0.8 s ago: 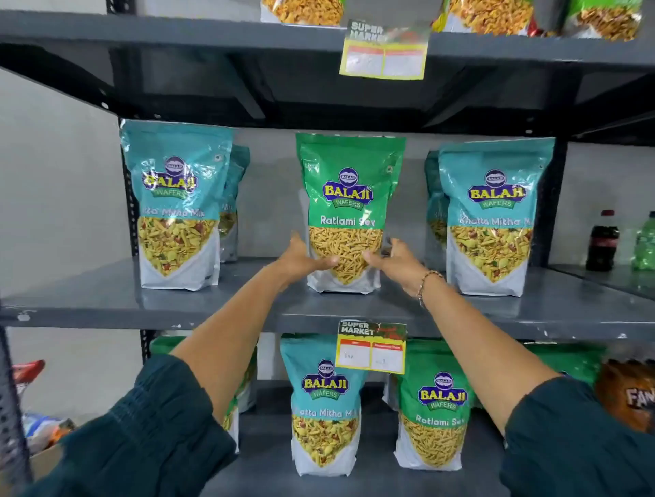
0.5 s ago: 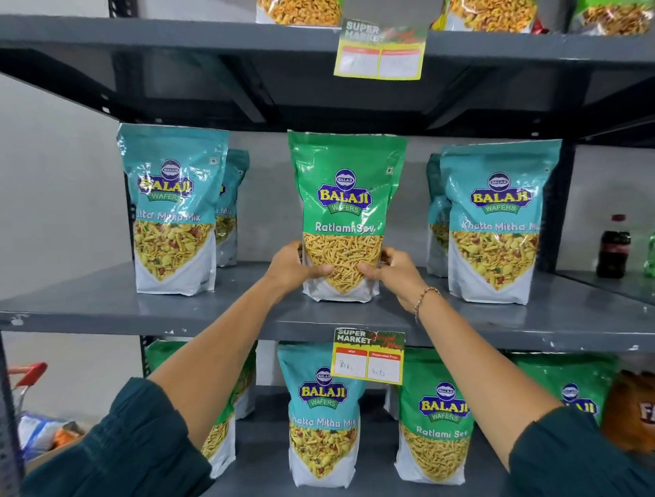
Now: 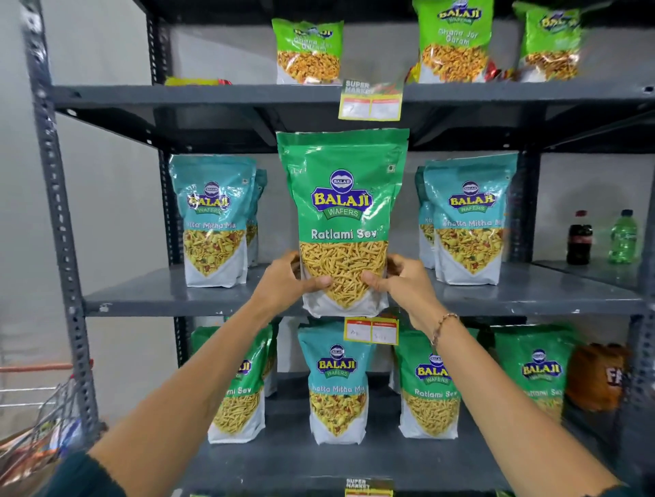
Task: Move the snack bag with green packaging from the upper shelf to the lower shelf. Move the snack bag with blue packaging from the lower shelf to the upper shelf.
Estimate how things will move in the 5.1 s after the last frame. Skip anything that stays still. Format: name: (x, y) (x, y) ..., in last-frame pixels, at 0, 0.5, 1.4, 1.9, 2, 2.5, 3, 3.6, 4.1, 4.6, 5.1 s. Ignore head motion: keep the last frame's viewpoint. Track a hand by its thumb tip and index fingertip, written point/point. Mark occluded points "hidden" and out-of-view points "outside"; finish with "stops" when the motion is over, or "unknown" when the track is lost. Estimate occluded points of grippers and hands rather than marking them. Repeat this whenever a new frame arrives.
green Balaji Ratlami Sev snack bag: (344, 222) (317, 364) (259, 391) (261, 395) stops
blue Balaji Khatta Mitha Mix snack bag: (337, 382) (337, 382) (337, 382) (337, 382) (337, 382) (337, 382) (339, 369) (367, 397) (365, 312) (345, 205) (349, 215)
left hand: (335, 280)/(317, 261) (301, 436)/(276, 393) (255, 438)/(234, 412) (251, 443)/(230, 449) (270, 446)/(261, 457) (333, 420)/(303, 395) (327, 431)/(305, 401) (351, 463)/(330, 431) (341, 394)/(322, 360) (326, 280)/(312, 260) (334, 273)/(322, 259)
right hand: (360, 277)/(368, 262) (326, 435)/(339, 400) (275, 438)/(283, 415) (286, 448)/(295, 423) (307, 442)/(310, 432) (357, 422)/(373, 409) (348, 423)/(354, 405) (375, 465)/(387, 433) (373, 395)/(383, 364) (357, 275)/(363, 260) (356, 265)/(361, 255)

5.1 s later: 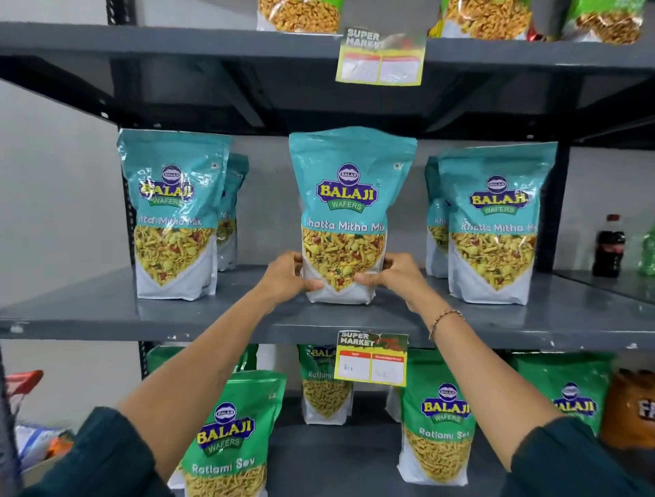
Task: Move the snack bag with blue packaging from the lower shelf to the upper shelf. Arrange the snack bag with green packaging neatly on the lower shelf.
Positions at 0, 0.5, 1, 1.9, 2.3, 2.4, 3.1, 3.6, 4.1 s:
green Balaji Ratlami Sev snack bag: (229, 443) (229, 443) (229, 443) (229, 443) (229, 443) (229, 443) (292, 412) (325, 402) (328, 401)
blue Balaji Khatta Mitha Mix snack bag: (346, 214) (346, 220) (345, 220) (348, 281) stops
left hand: (325, 288)/(310, 268) (329, 288)/(315, 268) (330, 286)/(323, 270) (269, 380)/(273, 384) outside/(166, 493) outside/(169, 480) (274, 482)/(252, 453) (310, 467)/(297, 443) (315, 464)/(301, 439)
right hand: (353, 278)/(360, 265) (359, 279)/(362, 264) (357, 279)/(363, 264) (310, 412)/(303, 415) outside outside/(286, 491) (310, 484)/(320, 456) (343, 467)/(349, 443) (345, 466)/(350, 445)

